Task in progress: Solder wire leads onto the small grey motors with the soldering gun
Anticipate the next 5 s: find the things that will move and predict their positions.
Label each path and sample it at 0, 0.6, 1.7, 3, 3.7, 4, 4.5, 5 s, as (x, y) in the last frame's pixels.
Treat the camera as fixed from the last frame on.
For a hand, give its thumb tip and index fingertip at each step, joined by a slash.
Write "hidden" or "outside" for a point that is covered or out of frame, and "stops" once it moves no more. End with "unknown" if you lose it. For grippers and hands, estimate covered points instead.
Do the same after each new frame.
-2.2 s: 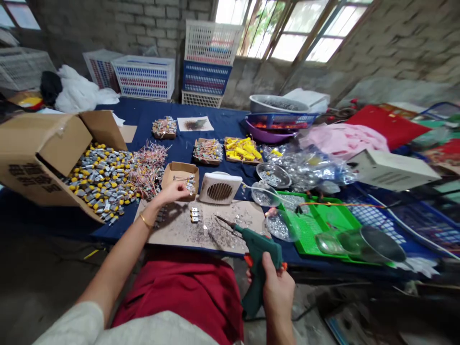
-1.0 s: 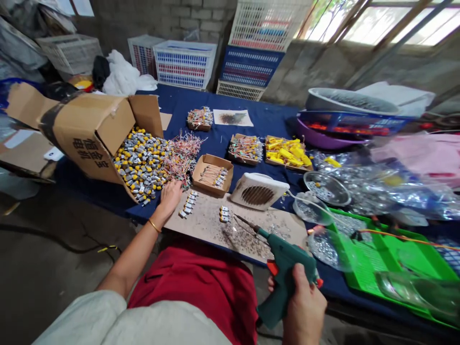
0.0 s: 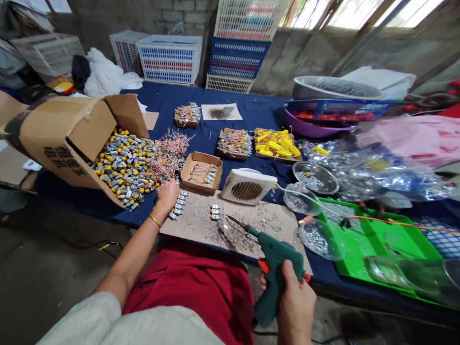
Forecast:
green soldering gun: (277, 258) (279, 256) (283, 272) (311, 308) (317, 318) (314, 312) (312, 307) (326, 316)
thin red and white wire lead: (175, 179) (176, 177) (207, 227) (236, 262) (246, 269) stops
left hand: (176, 185)/(173, 185) (176, 183)/(175, 185) (198, 222)/(197, 221) (235, 248)/(236, 252) (246, 257)/(245, 262) stops
right hand: (280, 256)/(269, 261) (282, 257)/(271, 261) (289, 271)/(273, 275) (312, 310)/(301, 328) (315, 321)/outside (312, 316)/(315, 343) (304, 309)/(309, 329) (320, 319)/outside

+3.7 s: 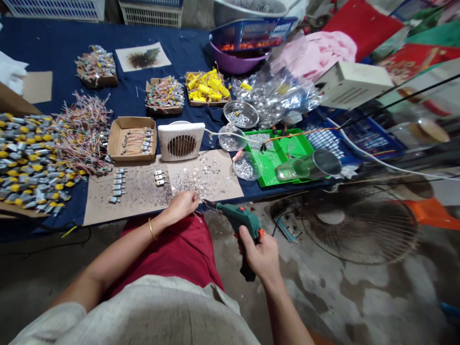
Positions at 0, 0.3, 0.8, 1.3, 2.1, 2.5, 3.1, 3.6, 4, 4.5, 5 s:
green soldering gun: (241, 222) (240, 219) (236, 217) (246, 218) (249, 218) (246, 213) (254, 217) (235, 206) (224, 208) stops
thin red and white wire lead: (198, 210) (198, 209) (199, 209) (199, 210) (199, 211) (177, 198) (188, 197) (166, 202) (165, 207) stops
left hand: (196, 201)/(196, 205) (196, 201)/(196, 204) (196, 201)/(197, 205) (195, 202)/(196, 205) (194, 202)/(194, 204) (173, 189)/(172, 187) (187, 186)/(190, 185) (159, 198)/(160, 190) (161, 203)/(163, 203) (159, 203)/(164, 205) (157, 203)/(161, 206)
right hand: (239, 225)/(243, 244) (237, 224)/(242, 238) (230, 222)/(236, 233) (241, 223)/(247, 239) (243, 222)/(247, 238) (246, 215)/(242, 230) (253, 220)/(248, 236) (235, 209)/(232, 225) (223, 210)/(221, 224) stops

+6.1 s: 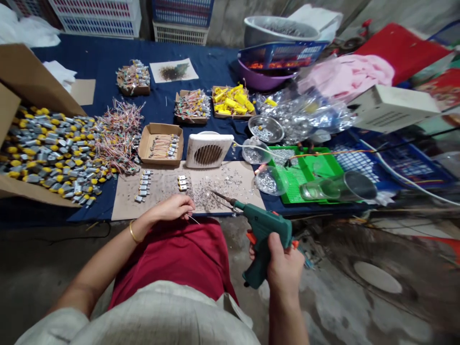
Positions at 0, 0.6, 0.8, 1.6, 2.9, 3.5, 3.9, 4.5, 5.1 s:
green soldering gun: (264, 228) (259, 227) (254, 225) (240, 216) (262, 228) (260, 227) (261, 227) (267, 230) (242, 217)
thin red and white wire lead: (193, 217) (197, 208) (201, 202) (203, 196) (203, 196) (203, 195) (203, 195) (190, 204) (178, 207)
left hand: (191, 206)/(191, 211) (201, 200)/(201, 203) (202, 196)/(202, 199) (200, 193)/(201, 197) (199, 194)/(201, 198) (199, 194)/(200, 198) (199, 194)/(201, 198) (190, 196)/(190, 198) (180, 202)/(180, 202)
right hand: (268, 229)/(258, 237) (260, 231)/(253, 245) (252, 228)/(247, 242) (235, 221)/(234, 228) (259, 232)/(253, 246) (257, 229)/(251, 244) (258, 230)/(253, 244) (263, 232)/(258, 248) (240, 221)/(239, 237)

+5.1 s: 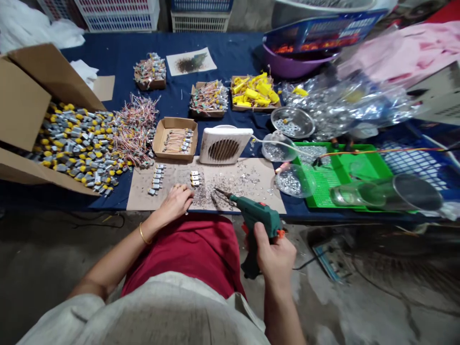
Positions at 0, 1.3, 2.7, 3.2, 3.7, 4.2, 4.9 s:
green soldering gun: (258, 218) (236, 202) (221, 188) (211, 185) (245, 197) (254, 210) (245, 218)
thin red and white wire lead: (190, 203) (190, 185) stops
left hand: (191, 199)/(192, 198) (189, 185)/(190, 189) (188, 183)/(191, 186) (188, 183)/(191, 186) (188, 183)/(190, 186) (190, 183)/(190, 186) (187, 190)/(189, 189)
right hand: (255, 223)/(253, 239) (235, 207)/(239, 226) (216, 193)/(230, 211) (205, 189)/(219, 204) (239, 199)/(242, 214) (258, 214)/(242, 225) (249, 221)/(236, 235)

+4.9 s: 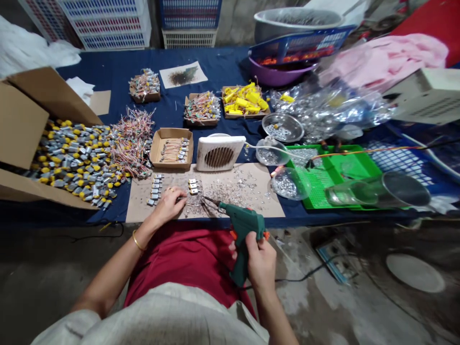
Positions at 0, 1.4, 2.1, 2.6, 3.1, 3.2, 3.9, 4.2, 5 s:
green soldering gun: (244, 224) hidden (222, 219) (222, 224) (228, 226) (228, 226) (240, 228) (257, 228) (267, 218)
small grey motor with yellow cap: (193, 192) (193, 192) (193, 192) (193, 192) (193, 192) (193, 192) (193, 192) (194, 192) (187, 141)
thin red and white wire lead: (187, 194) (189, 193) (190, 193) (191, 193) (190, 194) (190, 193) (184, 194) (188, 193) (180, 142)
left hand: (185, 198)/(187, 197) (188, 196)/(189, 198) (187, 196)/(189, 198) (188, 196)/(189, 199) (188, 196)/(189, 199) (187, 196)/(189, 199) (187, 197)/(185, 187) (190, 201)/(187, 197) (186, 143)/(181, 150)

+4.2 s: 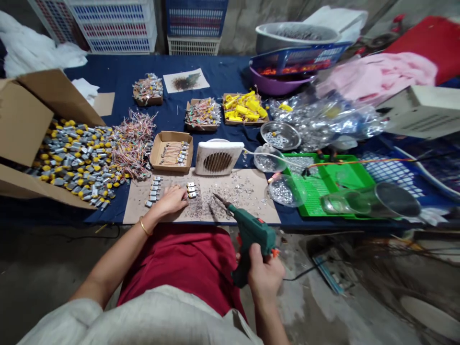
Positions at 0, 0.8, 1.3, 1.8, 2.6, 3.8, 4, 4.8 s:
green soldering gun: (252, 233) (262, 223) (263, 217) (253, 214) (250, 220) (251, 221) (249, 223) (273, 241)
small grey motor with yellow cap: (192, 195) (187, 145) (188, 143) (184, 145) stops
thin red and white wire lead: (186, 196) (180, 146) (182, 142) (173, 145) stops
thin red and white wire lead: hidden hidden hidden hidden (120, 166) (174, 206) (185, 205) (209, 208)
left hand: (188, 204)/(185, 199) (185, 147)/(180, 153) (184, 139)/(185, 139) (129, 175)/(131, 176) (116, 162)/(115, 162) (166, 215)/(167, 209) (176, 210)/(181, 206) (215, 203)/(209, 204)
right hand: (253, 241)/(245, 251) (264, 225)/(254, 238) (264, 219)/(257, 232) (249, 217)/(246, 225) (249, 224)/(243, 231) (253, 224)/(244, 236) (250, 228)/(241, 239) (279, 245)/(262, 257)

